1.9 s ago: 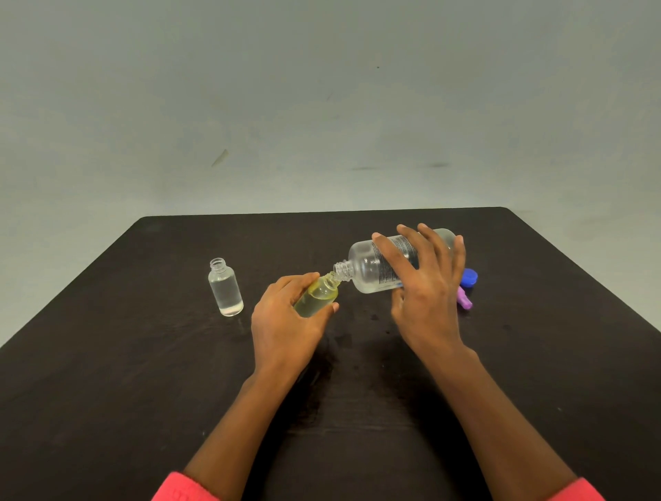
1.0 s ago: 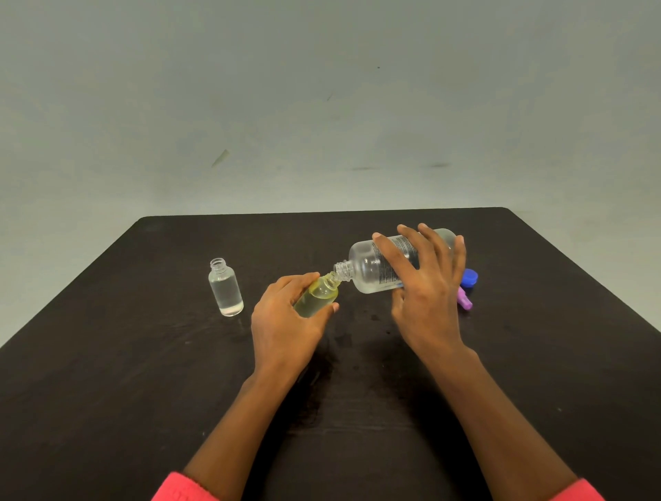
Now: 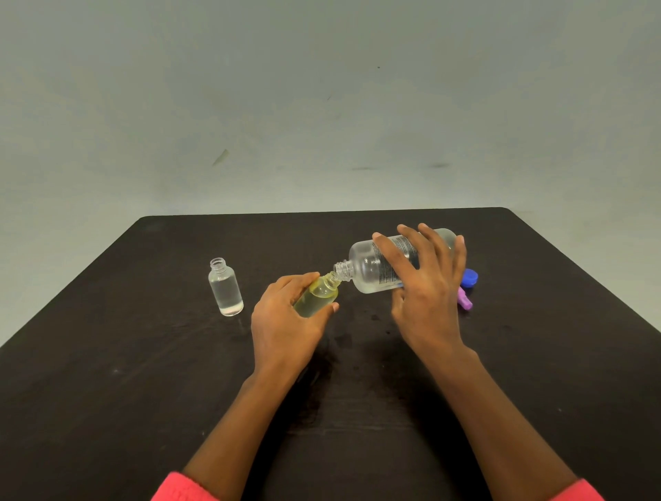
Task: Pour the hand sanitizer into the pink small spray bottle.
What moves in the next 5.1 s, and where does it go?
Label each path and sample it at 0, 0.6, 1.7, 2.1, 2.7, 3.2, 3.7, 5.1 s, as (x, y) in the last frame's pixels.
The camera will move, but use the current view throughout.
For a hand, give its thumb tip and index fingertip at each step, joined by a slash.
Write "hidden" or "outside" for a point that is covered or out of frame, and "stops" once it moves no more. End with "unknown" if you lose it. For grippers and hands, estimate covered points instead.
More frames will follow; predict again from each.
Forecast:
small yellow translucent bottle: (317, 294) (318, 295) (318, 295) (319, 294) (319, 296) (320, 296) (322, 294) (272, 289)
large clear hand sanitizer bottle: (398, 261) (397, 261) (398, 260) (398, 261) (398, 261) (397, 261) (389, 267) (389, 274)
left hand: (336, 304)/(319, 272) (335, 305)/(319, 272) (336, 304)/(320, 273) (337, 304)/(320, 272) (339, 306)/(321, 276) (341, 307)/(323, 277) (344, 304)/(321, 274) (287, 286)/(265, 270)
right hand: (409, 283)/(385, 232) (410, 282)/(384, 231) (408, 282)/(384, 229) (409, 282)/(384, 230) (408, 281)/(383, 231) (407, 281)/(383, 230) (392, 294)/(380, 237) (362, 285)/(401, 247)

